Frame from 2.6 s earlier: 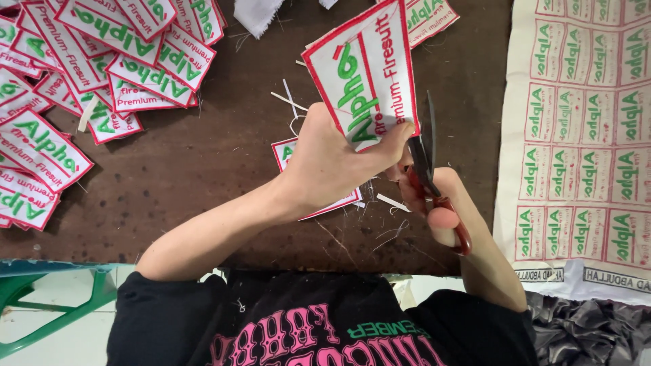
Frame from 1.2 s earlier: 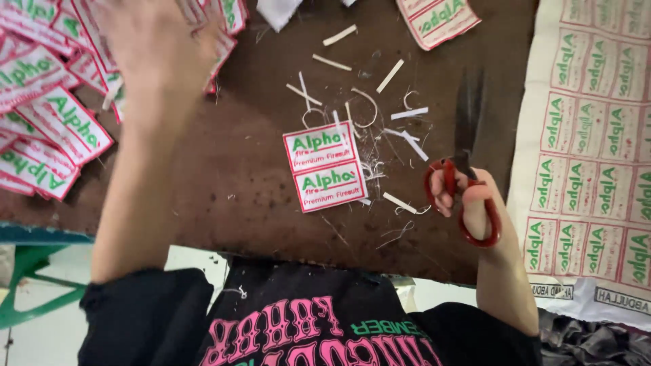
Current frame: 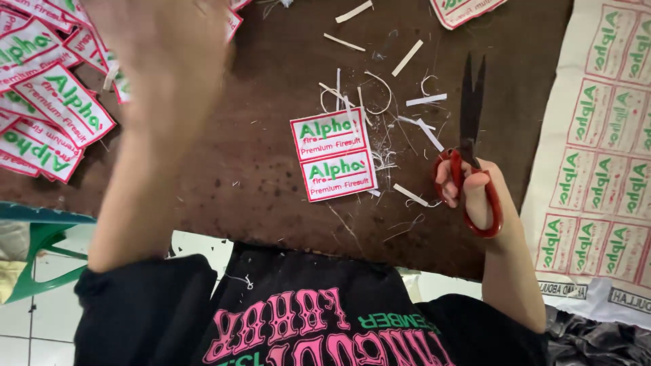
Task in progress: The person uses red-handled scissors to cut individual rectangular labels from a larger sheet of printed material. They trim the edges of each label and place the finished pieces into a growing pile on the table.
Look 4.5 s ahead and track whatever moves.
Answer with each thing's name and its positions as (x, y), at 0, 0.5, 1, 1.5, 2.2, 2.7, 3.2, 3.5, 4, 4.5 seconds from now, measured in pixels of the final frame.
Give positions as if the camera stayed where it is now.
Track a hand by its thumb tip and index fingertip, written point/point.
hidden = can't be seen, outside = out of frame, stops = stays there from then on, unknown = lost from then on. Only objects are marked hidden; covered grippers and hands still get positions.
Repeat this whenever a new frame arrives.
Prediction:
red-handled scissors: (468, 155) (469, 156) (451, 163) (448, 178) (439, 155) (441, 154) (439, 151) (441, 151) (441, 156) (432, 153)
red-bordered Alpha label: (329, 134) (351, 102) (394, 75) outside outside (387, 7) outside (400, 14) (408, 43) (391, 38)
red-bordered Alpha label: (338, 176) (374, 126) (436, 84) outside outside outside outside outside outside outside
right hand: (482, 179)/(439, 186) (487, 182)/(435, 183) (471, 182)/(418, 192) (474, 209)/(412, 199) (453, 182)/(402, 174) (456, 186)/(416, 186) (457, 182)/(435, 187) (464, 184)/(435, 188) (454, 189)/(420, 189) (444, 195)/(406, 178)

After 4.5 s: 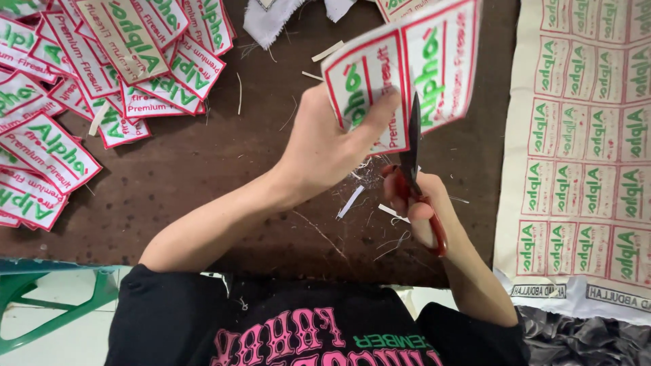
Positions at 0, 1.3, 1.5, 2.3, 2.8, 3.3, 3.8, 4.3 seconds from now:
red-bordered Alpha label: (368, 94) (382, 119) (376, 122) (383, 137) (389, 147) (393, 155) (391, 156) (382, 146)
red-bordered Alpha label: (441, 66) (456, 92) (445, 91) (447, 107) (455, 117) (458, 124) (456, 125) (442, 103)
left hand: (392, 98)/(398, 103) (404, 109)/(394, 111) (398, 102)/(376, 111) (404, 115)/(381, 123) (405, 130)/(386, 134) (408, 140)/(386, 144) (405, 141)/(383, 144) (402, 132)/(387, 135)
right hand: (426, 215)/(390, 200) (426, 211)/(406, 211) (420, 211)/(401, 207) (431, 215)/(396, 183) (426, 211)/(396, 202) (425, 210)/(389, 200) (423, 211)/(399, 203) (426, 214)/(379, 194)

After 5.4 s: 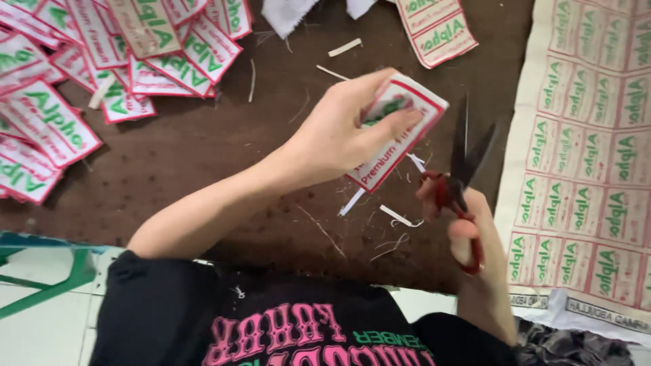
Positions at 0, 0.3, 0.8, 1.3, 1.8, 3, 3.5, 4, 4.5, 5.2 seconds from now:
red-handled scissors: (456, 189) (454, 200) (447, 208) (445, 208) (444, 205) (437, 197) (437, 199) (434, 201) stops
red-bordered Alpha label: (395, 130) (381, 153) (367, 167) (364, 167) (365, 161) (367, 163) (369, 163) (369, 161) (363, 162) (364, 180)
red-bordered Alpha label: (399, 109) (381, 109) stops
left hand: (410, 115)/(406, 120) (407, 137)/(396, 151) (397, 150)/(347, 149) (392, 150)/(347, 149) (395, 143)/(351, 151) (394, 132)/(352, 149) (395, 133)/(351, 150) (392, 131)/(350, 146) (385, 136)/(346, 149) (394, 149)/(354, 163)
right hand: (466, 231)/(417, 193) (481, 235)/(423, 220) (472, 247)/(445, 238) (471, 250)/(448, 242) (460, 243)/(449, 239) (448, 231)/(438, 223) (453, 236)/(428, 220) (455, 241)/(417, 224) (447, 237)/(432, 219) (440, 238)/(392, 211)

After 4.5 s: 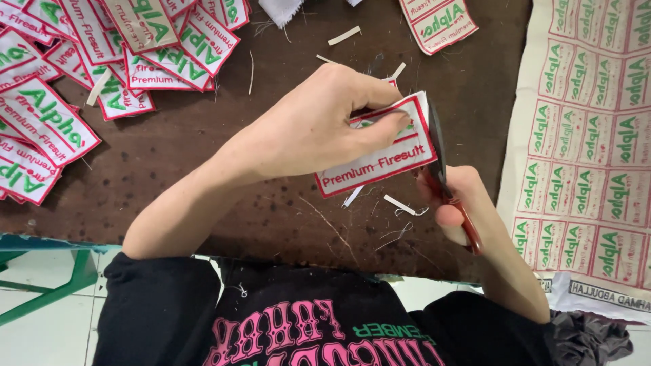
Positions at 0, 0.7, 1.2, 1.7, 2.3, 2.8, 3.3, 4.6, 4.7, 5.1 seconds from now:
red-handled scissors: (444, 183) (442, 182) (438, 180) (442, 182) (442, 185) (439, 184) (431, 174) (435, 168) (432, 165) (427, 164)
red-bordered Alpha label: (374, 144) (376, 162) (371, 167) (374, 175) (372, 173) (367, 162) (368, 166) stops
left hand: (397, 117)/(357, 131) (406, 129)/(365, 145) (417, 132)/(368, 148) (417, 140)/(371, 157) (416, 137)/(364, 150) (414, 126)/(357, 139) (412, 130)/(368, 152) (408, 133)/(405, 151) (406, 136)/(406, 153) (408, 144)/(404, 155)
right hand: (461, 218)/(442, 202) (456, 217)/(401, 196) (448, 212)/(398, 194) (451, 214)/(421, 201) (459, 208)/(445, 204) (457, 217)/(426, 197) (409, 195)/(426, 186) (409, 200)/(432, 174) (399, 191)/(434, 173) (392, 191)/(428, 158)

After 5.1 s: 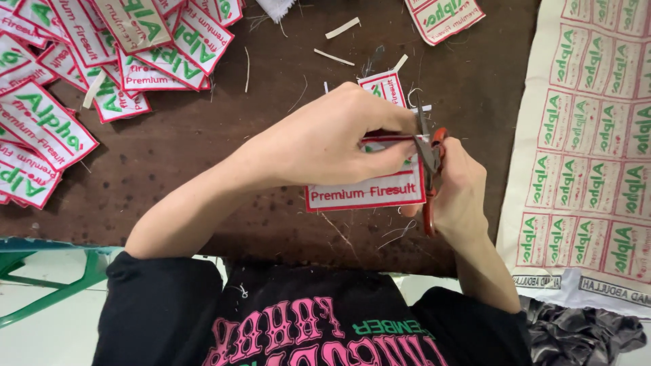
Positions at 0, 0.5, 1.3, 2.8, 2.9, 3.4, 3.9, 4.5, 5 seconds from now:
red-handled scissors: (430, 163) (433, 164) (442, 166) (528, 104) (540, 102) (509, 128) (530, 108) (466, 105) (467, 110)
red-bordered Alpha label: (365, 172) (364, 176) (367, 166) (426, 103) (430, 104) (428, 178) outside outside outside
left hand: (406, 146)/(403, 157) (401, 149)/(412, 163) (408, 131)/(394, 150) (390, 84)/(382, 76) (397, 91)/(391, 77) (411, 197)/(381, 173) outside (435, 4)/(441, 22) (437, 19)/(444, 52)
right hand: (394, 190)/(432, 156) (405, 183)/(437, 161) (419, 180)/(437, 169) (461, 117)/(450, 91) (475, 116)/(461, 95) (454, 143)/(449, 143) (530, 160)/(467, 116) (414, 140)/(476, 109) (417, 140)/(474, 115)

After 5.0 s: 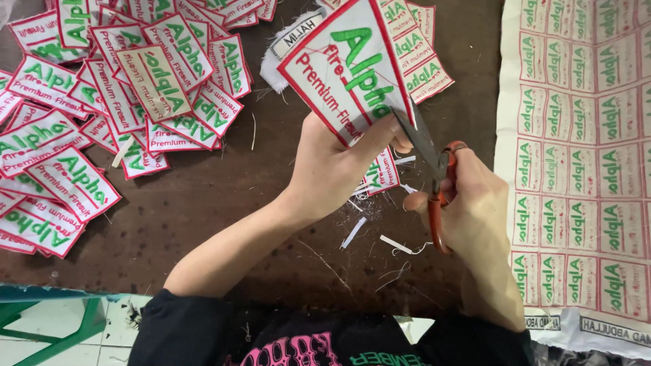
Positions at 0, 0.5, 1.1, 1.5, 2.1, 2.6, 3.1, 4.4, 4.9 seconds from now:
red-bordered Alpha label: (349, 74) (344, 77) (355, 87) (356, 87) (369, 99) (365, 93) (368, 104) (376, 130) (383, 137)
left hand: (394, 117)/(401, 138) (395, 117)/(404, 138) (406, 132)/(410, 137) (411, 127)/(422, 115) (423, 154)/(424, 134) (403, 142)/(406, 120) (406, 145)/(411, 133) (408, 149)/(408, 143) (410, 152)/(410, 152)
right hand: (398, 193)/(444, 171) (398, 189)/(446, 185) (398, 192)/(440, 181) (402, 190)/(443, 155) (398, 215)/(445, 169) (393, 204)/(444, 164) (394, 208)/(437, 168) (402, 212)/(439, 177) (399, 217)/(436, 179)

